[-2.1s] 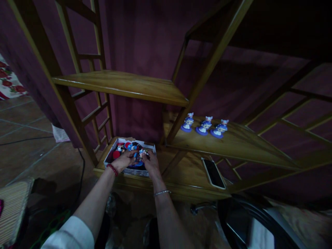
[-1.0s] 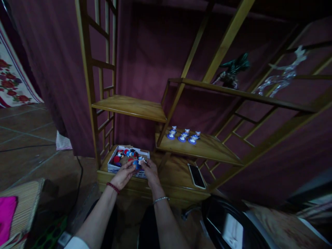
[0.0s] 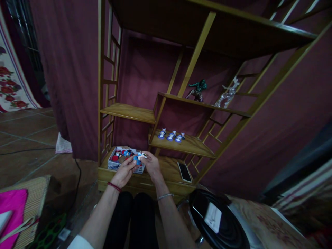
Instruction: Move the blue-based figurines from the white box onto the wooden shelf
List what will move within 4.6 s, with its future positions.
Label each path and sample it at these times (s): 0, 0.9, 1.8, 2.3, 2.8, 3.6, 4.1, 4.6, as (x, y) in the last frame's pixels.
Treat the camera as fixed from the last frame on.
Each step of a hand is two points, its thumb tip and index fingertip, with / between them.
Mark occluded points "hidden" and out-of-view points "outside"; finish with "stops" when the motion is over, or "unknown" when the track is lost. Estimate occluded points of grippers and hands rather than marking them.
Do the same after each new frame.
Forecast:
blue-based figurine: (140, 158) (139, 161) (140, 163) (140, 164) (139, 164) (142, 164) stops
left hand: (137, 162)/(138, 155) (137, 164)/(138, 159) (137, 165)/(138, 162) (137, 167)/(138, 162) (138, 168)/(138, 160) (141, 170)/(139, 160) stops
right hand: (141, 158)/(141, 153) (141, 161)/(141, 156) (140, 164)/(137, 159) (139, 164)/(137, 161) (139, 165)/(138, 161) (142, 164)/(142, 162) stops

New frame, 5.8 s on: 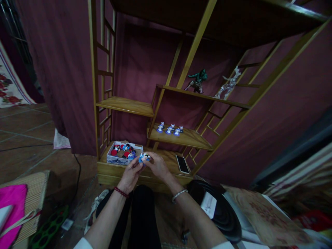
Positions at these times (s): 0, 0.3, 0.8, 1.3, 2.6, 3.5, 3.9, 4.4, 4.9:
blue-based figurine: (144, 158) (145, 159) (145, 160) (146, 159) (162, 154) (179, 148) (185, 146) (191, 142) (194, 139)
left hand: (143, 163)/(142, 156) (144, 165)/(144, 158) (144, 165)/(144, 158) (146, 165)/(144, 157) (162, 158)/(161, 153) (180, 151)/(179, 148) (185, 149)/(183, 147) (192, 146)/(194, 143) (189, 145)/(193, 142)
right hand: (144, 161)/(142, 155) (145, 161)/(143, 157) (145, 161)/(144, 158) (146, 161)/(145, 156) (161, 160)/(160, 153) (176, 154)/(176, 148) (183, 151)/(183, 145) (189, 147)/(190, 141) (193, 142)/(193, 138)

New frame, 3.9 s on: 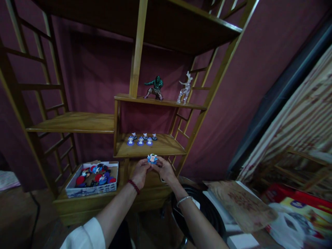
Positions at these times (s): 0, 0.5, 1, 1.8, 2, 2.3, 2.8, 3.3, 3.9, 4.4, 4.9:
blue-based figurine: (153, 158) (159, 152) (164, 148) (166, 142) (166, 141) (165, 140) stops
left hand: (152, 163)/(150, 160) (159, 157)/(161, 153) (159, 154)/(163, 150) (162, 150)/(166, 146) (164, 148)/(167, 145) (164, 148)/(167, 144) (165, 146)/(167, 145) stops
right hand: (151, 165)/(151, 158) (158, 158)/(159, 151) (162, 152)/(163, 146) (165, 146)/(166, 141) (165, 144)/(166, 139) (165, 144)/(166, 138) (164, 142)/(164, 137) (164, 141)/(163, 136) unknown

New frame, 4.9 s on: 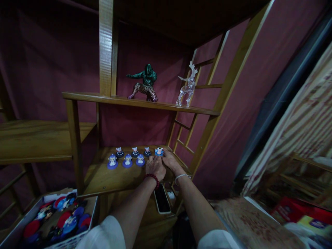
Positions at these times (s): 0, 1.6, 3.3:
left hand: (160, 164)/(163, 161) (161, 183)/(165, 179) outside

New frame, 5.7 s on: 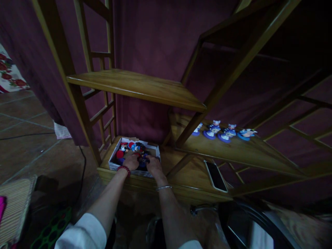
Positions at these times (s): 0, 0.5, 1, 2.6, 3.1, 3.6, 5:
right hand: (147, 163)/(144, 157) (146, 163)/(144, 157) (146, 163)/(144, 158) (148, 162)/(145, 157) (148, 160)/(146, 156) (148, 161)/(145, 156) (147, 155)/(148, 153)

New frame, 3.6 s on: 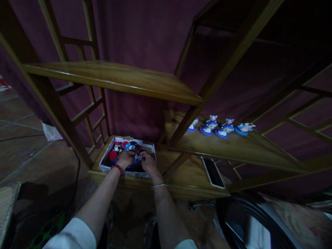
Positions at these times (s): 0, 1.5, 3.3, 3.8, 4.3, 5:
left hand: (133, 159)/(136, 156) (135, 158)/(139, 151) (116, 159)/(120, 156) unknown
right hand: (143, 160)/(139, 155) (141, 154)/(143, 152) (140, 167)/(137, 165) (137, 167)/(131, 165) (135, 168)/(131, 165) (134, 166)/(132, 165)

